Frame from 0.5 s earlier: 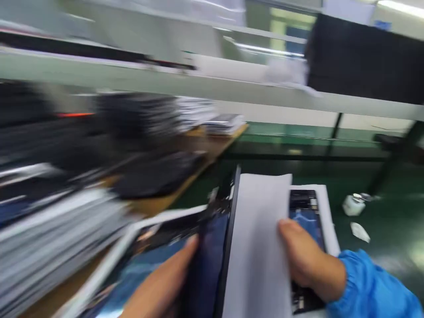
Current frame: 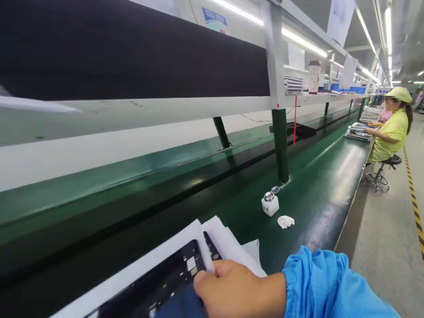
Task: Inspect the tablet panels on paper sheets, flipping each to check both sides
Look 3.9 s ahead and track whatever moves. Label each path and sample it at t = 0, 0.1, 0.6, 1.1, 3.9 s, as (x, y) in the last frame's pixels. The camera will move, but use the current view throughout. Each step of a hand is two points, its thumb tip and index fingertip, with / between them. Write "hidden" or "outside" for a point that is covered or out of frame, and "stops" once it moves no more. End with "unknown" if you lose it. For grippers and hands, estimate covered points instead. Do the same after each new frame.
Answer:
black tablet panel: (156, 290) (169, 279) outside hidden hidden
white paper sheet: (149, 263) (163, 254) outside hidden hidden
white paper sheet: (187, 300) (187, 300) (187, 300) (187, 300) outside
right hand: (193, 286)/(191, 295) (198, 281)/(195, 289) (191, 311)/(217, 280) (210, 307)/(220, 287) (216, 315)/(222, 296)

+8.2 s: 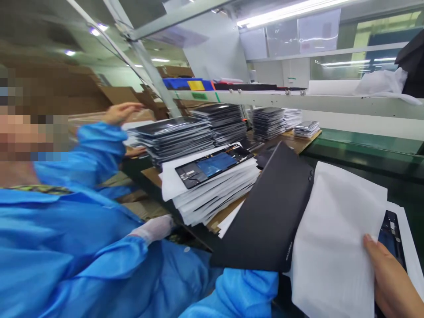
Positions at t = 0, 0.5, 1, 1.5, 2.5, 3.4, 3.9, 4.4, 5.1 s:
black tablet panel: hidden (308, 244) (308, 248) (268, 208) (270, 205) (270, 205) (270, 205) (270, 205) hidden
white paper sheet: (338, 238) (327, 236) (316, 233) (272, 211) (250, 210) (250, 210) (250, 210) (250, 210) hidden
black tablet panel: (391, 237) (391, 237) (391, 237) (391, 237) (369, 258) hidden hidden (348, 254) (280, 204)
white paper sheet: hidden hidden hidden (361, 248) (366, 261) (356, 252) (360, 252) (350, 257) (282, 209)

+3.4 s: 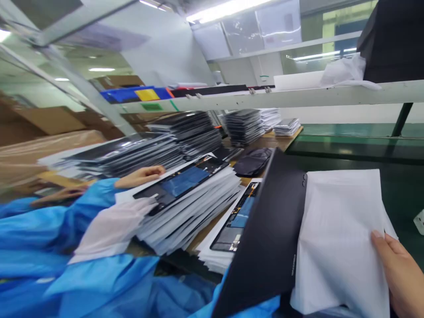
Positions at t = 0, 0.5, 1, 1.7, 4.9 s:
black tablet panel: hidden hidden (333, 246) (260, 211) (231, 221)
white paper sheet: (341, 243) (346, 242) (336, 249) (264, 216) (224, 228)
white paper sheet: hidden hidden hidden (350, 246) (329, 248)
right hand: (373, 231)/(367, 237) (374, 231)/(375, 233) (360, 232)/(361, 222) (360, 238)/(365, 233) (357, 238)/(358, 231)

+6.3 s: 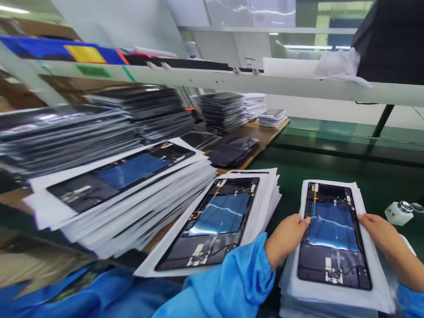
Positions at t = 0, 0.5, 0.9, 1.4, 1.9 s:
black tablet panel: (333, 231) (332, 224) (326, 228) (331, 222) (303, 222)
white paper sheet: (333, 235) (332, 228) (326, 232) (329, 225) (309, 223)
left hand: (309, 217)/(304, 235) (305, 217)/(300, 229) (302, 215)/(296, 231) (298, 214)/(297, 226) (266, 197)/(272, 202)
right hand: (360, 214)/(358, 219) (365, 215)/(359, 216) (356, 217)/(355, 219) (363, 213)/(359, 226) (355, 227)/(352, 230)

